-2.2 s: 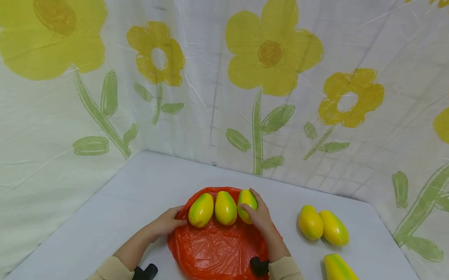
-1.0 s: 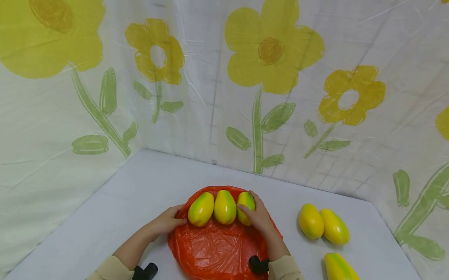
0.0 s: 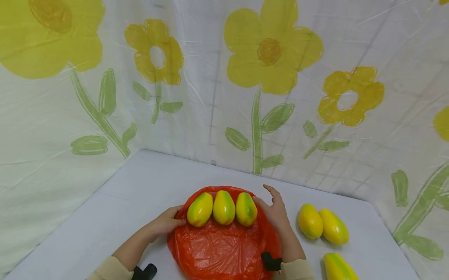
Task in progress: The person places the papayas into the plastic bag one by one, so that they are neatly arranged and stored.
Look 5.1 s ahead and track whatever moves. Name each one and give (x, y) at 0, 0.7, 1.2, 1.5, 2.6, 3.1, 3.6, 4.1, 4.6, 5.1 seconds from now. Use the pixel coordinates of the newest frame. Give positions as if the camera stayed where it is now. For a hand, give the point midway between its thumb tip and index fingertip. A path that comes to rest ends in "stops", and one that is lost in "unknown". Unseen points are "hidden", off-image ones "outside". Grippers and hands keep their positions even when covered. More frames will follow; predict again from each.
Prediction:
yellow-green papaya: (310, 222) (310, 222) (310, 222) (310, 222) (295, 212) (294, 212) (294, 212) (294, 212) (298, 207) (291, 207)
right hand: (256, 191) (287, 190) (305, 193) (306, 197) (291, 206) (291, 206) (292, 206) (292, 206) (297, 198) (295, 197)

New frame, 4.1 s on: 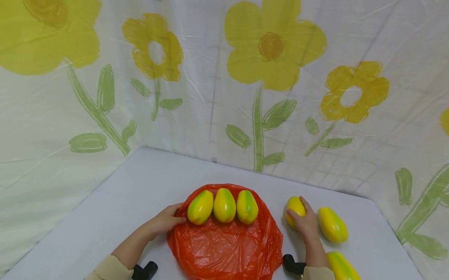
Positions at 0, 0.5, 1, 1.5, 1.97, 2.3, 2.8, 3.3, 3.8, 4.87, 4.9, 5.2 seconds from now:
yellow-green papaya: (295, 212) (299, 207) (293, 207) (284, 208) (268, 212) (249, 217) (225, 219) (205, 226) (195, 237) (189, 245) stops
right hand: (293, 204) (299, 196) (296, 196) (287, 195) (270, 200) (252, 203) (227, 205) (206, 213) (193, 223) (189, 230) stops

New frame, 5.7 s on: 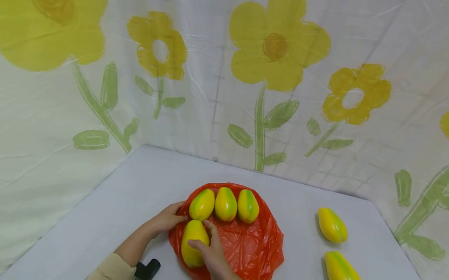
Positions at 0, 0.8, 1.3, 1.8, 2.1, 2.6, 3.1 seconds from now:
right hand: (194, 228) (237, 223) (260, 223) (280, 228) (294, 232) (313, 241) (332, 247)

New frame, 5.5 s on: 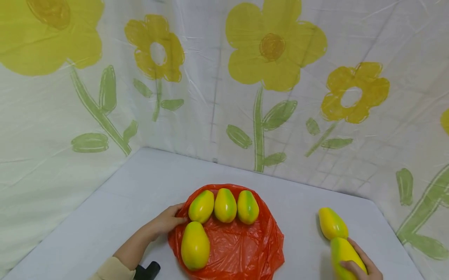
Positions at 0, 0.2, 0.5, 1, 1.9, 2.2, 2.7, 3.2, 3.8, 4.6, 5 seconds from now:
yellow-green papaya: hidden hidden (331, 255) (321, 252) (281, 237) (268, 233) (251, 232) (240, 235) (226, 238) (221, 244) (220, 246)

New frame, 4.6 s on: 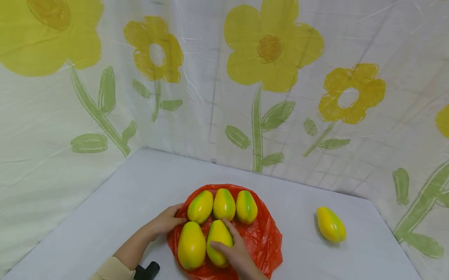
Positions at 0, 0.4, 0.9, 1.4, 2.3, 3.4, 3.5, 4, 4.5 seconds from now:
right hand: (215, 228) (215, 230) (217, 229) (222, 226) (249, 215) (294, 204) (300, 202) (321, 203) (326, 203)

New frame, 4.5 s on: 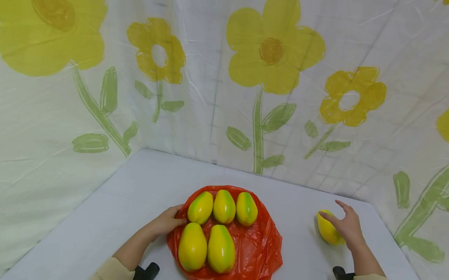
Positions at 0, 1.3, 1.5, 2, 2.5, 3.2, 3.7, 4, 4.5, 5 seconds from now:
yellow-green papaya: (328, 227) (327, 225) (328, 225) (323, 220) (316, 216) (297, 225) (279, 234) (268, 239) (255, 245) (251, 246)
right hand: (327, 206) (322, 216) (322, 216) (317, 211) (310, 205) (290, 212) (274, 220) (265, 223) (253, 229) (249, 232)

